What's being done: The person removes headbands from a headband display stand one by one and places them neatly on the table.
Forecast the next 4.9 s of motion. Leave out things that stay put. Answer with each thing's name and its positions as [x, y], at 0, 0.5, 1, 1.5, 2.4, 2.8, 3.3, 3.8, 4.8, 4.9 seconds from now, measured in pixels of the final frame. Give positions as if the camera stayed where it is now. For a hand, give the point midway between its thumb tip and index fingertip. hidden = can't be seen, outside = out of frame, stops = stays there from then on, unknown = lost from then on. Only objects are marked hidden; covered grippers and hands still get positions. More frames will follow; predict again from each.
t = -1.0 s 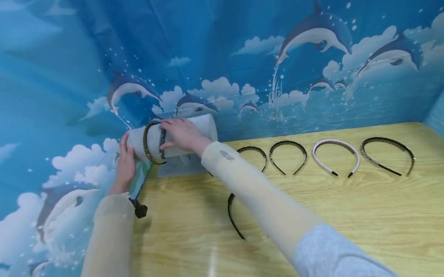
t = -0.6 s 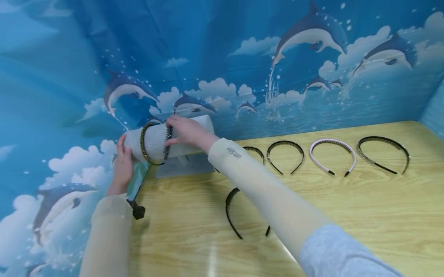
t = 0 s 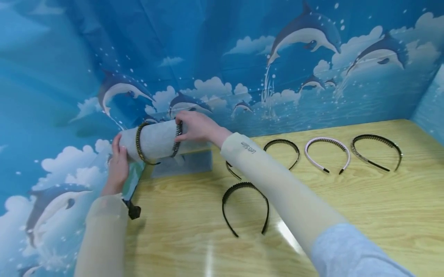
black and silver toothed headband: [178, 135] [190, 132] [191, 130] [189, 130] [192, 130] [199, 129] [205, 128] [209, 129] [243, 124] [248, 125]
right hand: [174, 134] [185, 132] [185, 127] [186, 128] [188, 129] [195, 128] [201, 127] [205, 128] [239, 125] [244, 126]

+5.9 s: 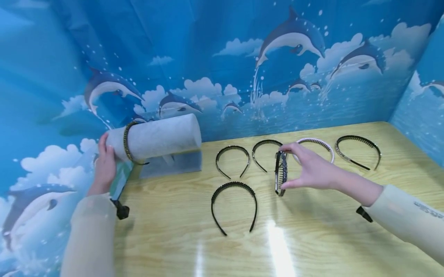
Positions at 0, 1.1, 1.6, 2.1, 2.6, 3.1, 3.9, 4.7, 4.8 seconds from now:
black and silver toothed headband: [282, 171] [268, 200] [268, 200] [268, 195] [268, 192] [275, 187] [281, 181] stops
right hand: [280, 168] [271, 203] [270, 203] [269, 188] [273, 189] [280, 187] [288, 184] [270, 168] [260, 162]

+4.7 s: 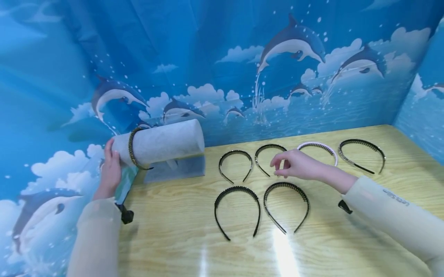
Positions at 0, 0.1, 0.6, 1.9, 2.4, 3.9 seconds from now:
gold and black toothed headband: [130, 146] [130, 146] [130, 146] [131, 146] [131, 148] [145, 146]
right hand: [272, 171] [263, 165] [205, 132] [139, 143] [129, 149] [140, 149]

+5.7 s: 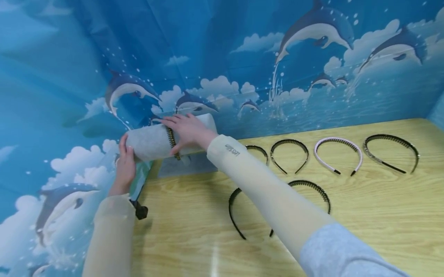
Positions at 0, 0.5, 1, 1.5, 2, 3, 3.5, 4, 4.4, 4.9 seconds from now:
gold and black toothed headband: [171, 139] [186, 136] [196, 132] [196, 132] [197, 132] [201, 132] [200, 132] [208, 131] [221, 132] [246, 137]
right hand: [164, 137] [177, 133] [187, 130] [189, 130] [190, 131] [200, 129] [197, 128] [204, 128] [217, 130] [242, 136]

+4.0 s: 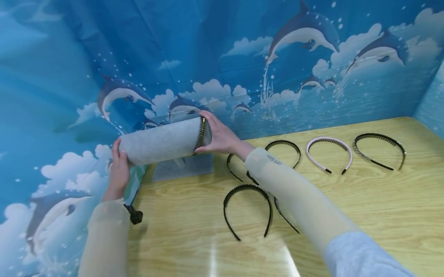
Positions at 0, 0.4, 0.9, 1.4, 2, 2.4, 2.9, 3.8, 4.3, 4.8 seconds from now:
gold and black toothed headband: [201, 133] [214, 134] [239, 138] [287, 148] [357, 172] [352, 192] [336, 194] [334, 198] [337, 193] hidden
right hand: [197, 131] [210, 133] [235, 137] [284, 143] [354, 169] [351, 188] [339, 196] [345, 188] [354, 186] unknown

